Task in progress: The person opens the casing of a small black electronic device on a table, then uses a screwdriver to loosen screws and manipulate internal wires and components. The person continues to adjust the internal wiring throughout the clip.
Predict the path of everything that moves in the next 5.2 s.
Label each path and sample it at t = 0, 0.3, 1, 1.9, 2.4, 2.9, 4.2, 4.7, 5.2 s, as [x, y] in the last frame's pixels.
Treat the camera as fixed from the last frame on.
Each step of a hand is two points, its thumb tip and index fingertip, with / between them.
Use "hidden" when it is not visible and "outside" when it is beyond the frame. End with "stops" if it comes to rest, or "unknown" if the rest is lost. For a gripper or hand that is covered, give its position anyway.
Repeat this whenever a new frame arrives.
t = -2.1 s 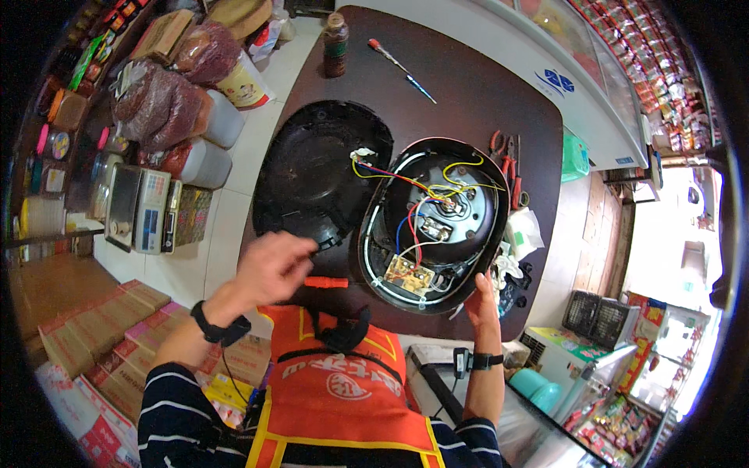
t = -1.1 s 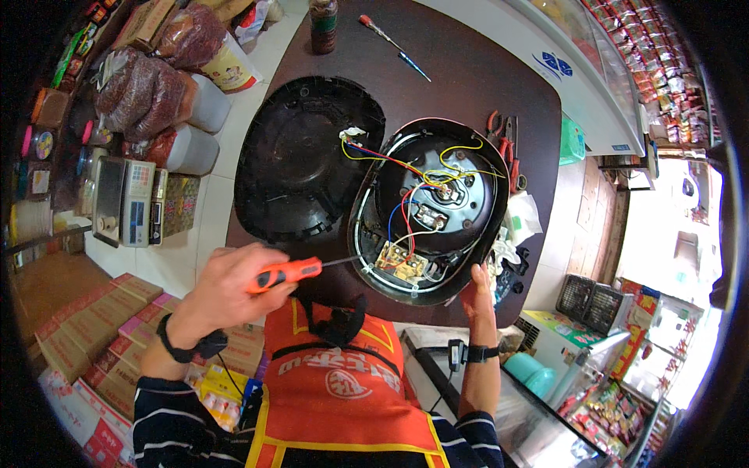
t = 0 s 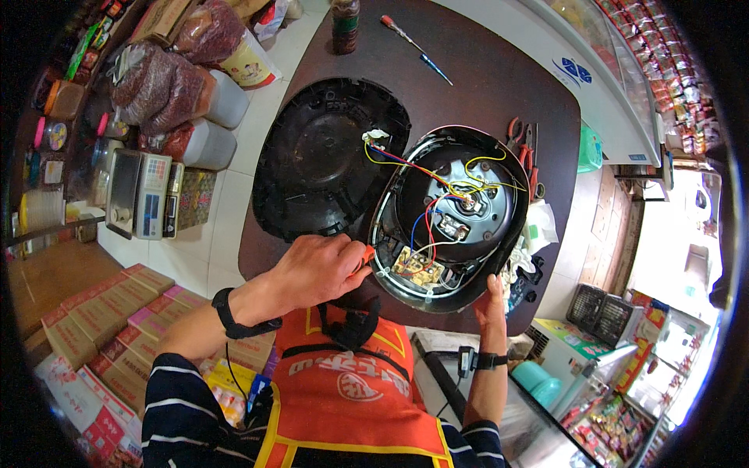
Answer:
orange-handled screwdriver: [366, 254] [365, 245] [373, 247] [373, 251] [377, 259] [259, 264] [436, 102] [435, 116] [435, 116]
clear screwdriver with red end: [400, 33] [400, 33] [400, 33] [400, 33] [400, 33] [400, 33] [400, 33] [428, 43] [361, 169]
black rice cooker body with exposed wiring: [449, 218] [449, 217] [447, 216] [446, 217] [444, 217] [444, 217] [432, 222] [427, 224] [437, 217]
left hand: [366, 273]/[354, 258] [362, 268]/[359, 249] [370, 270]/[364, 257] [370, 270]/[366, 258] [376, 282]/[377, 259] [237, 284]/[230, 271] [410, 104]/[410, 98] [405, 47]/[412, 44] [323, 176]/[328, 138]

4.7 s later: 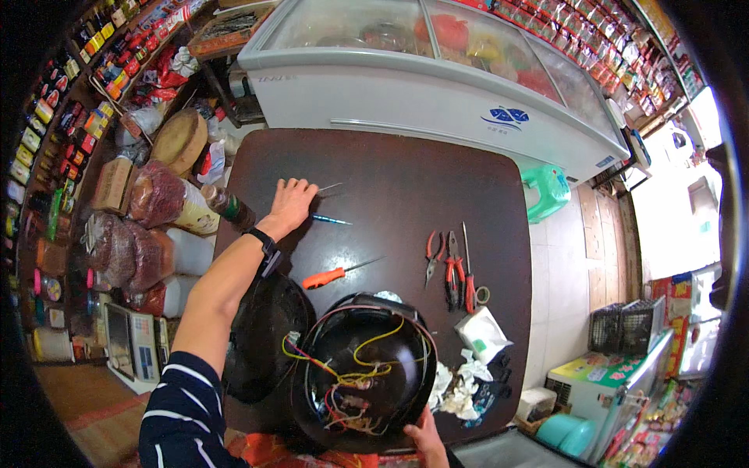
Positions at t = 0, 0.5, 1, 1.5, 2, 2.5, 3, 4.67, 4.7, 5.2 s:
clear screwdriver with red end: [321, 188] [232, 389] [279, 408] [281, 405] [286, 400] [288, 405] [278, 403] [284, 403] [284, 403] [292, 404]
left hand: [303, 199]/[310, 192] [217, 390]/[209, 368] [287, 404]/[280, 394] [295, 401]/[285, 392] [301, 397]/[291, 387] [303, 400]/[292, 391] [295, 397]/[284, 388] [300, 400]/[291, 392] [299, 398]/[290, 390] [307, 399]/[297, 391]
right hand: [403, 427]/[412, 394] [410, 417]/[415, 382] [412, 409]/[418, 378] stops

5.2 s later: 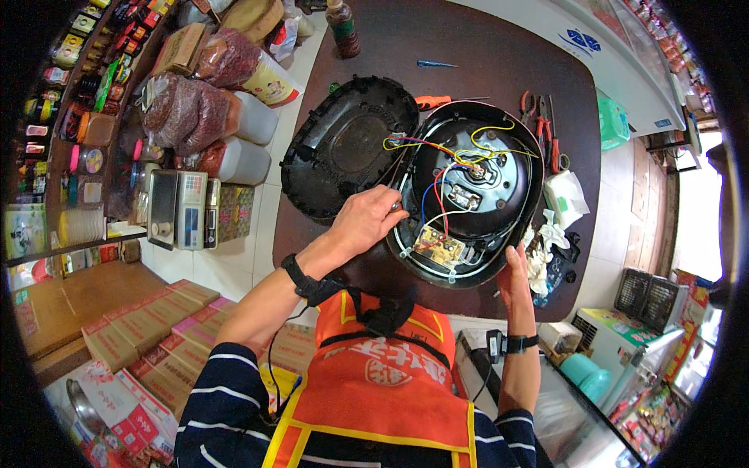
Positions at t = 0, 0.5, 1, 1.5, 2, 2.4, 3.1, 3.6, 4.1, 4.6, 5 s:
clear screwdriver with red end: [396, 207] [394, 202] [396, 199] [400, 206] [393, 199] [378, 193] [391, 196] [392, 190] [391, 196] stops
left hand: [405, 213]/[396, 201] [402, 209]/[393, 198] [404, 208]/[394, 198] [406, 214]/[397, 203] [401, 210]/[393, 199] [391, 202]/[381, 191] [398, 204]/[390, 192] [400, 197]/[389, 186] [400, 205]/[386, 195] stops

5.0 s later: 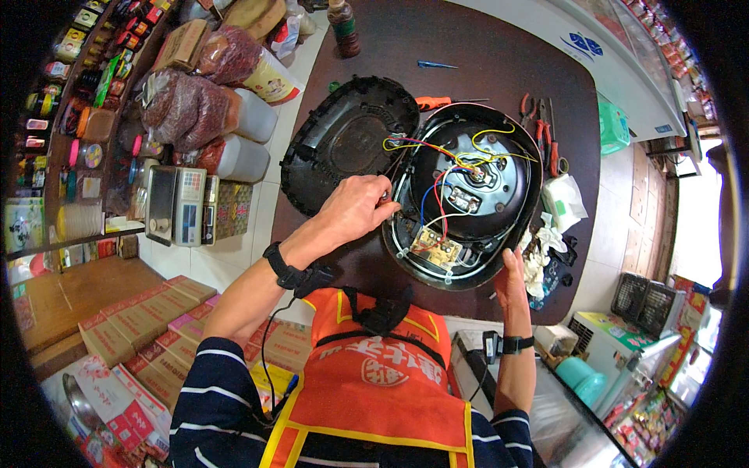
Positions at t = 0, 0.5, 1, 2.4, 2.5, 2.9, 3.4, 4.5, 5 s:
clear screwdriver with red end: [385, 199] [386, 205] [387, 201] [384, 236] [382, 235] [382, 236] [396, 244] [396, 244] [429, 246]
left hand: [397, 207]/[381, 198] [398, 212]/[381, 202] [397, 210]/[380, 202] [396, 246]/[385, 234] [394, 246]/[385, 234] [396, 246]/[387, 234] [394, 252]/[392, 238] [392, 255]/[391, 239] [419, 264]/[423, 253]

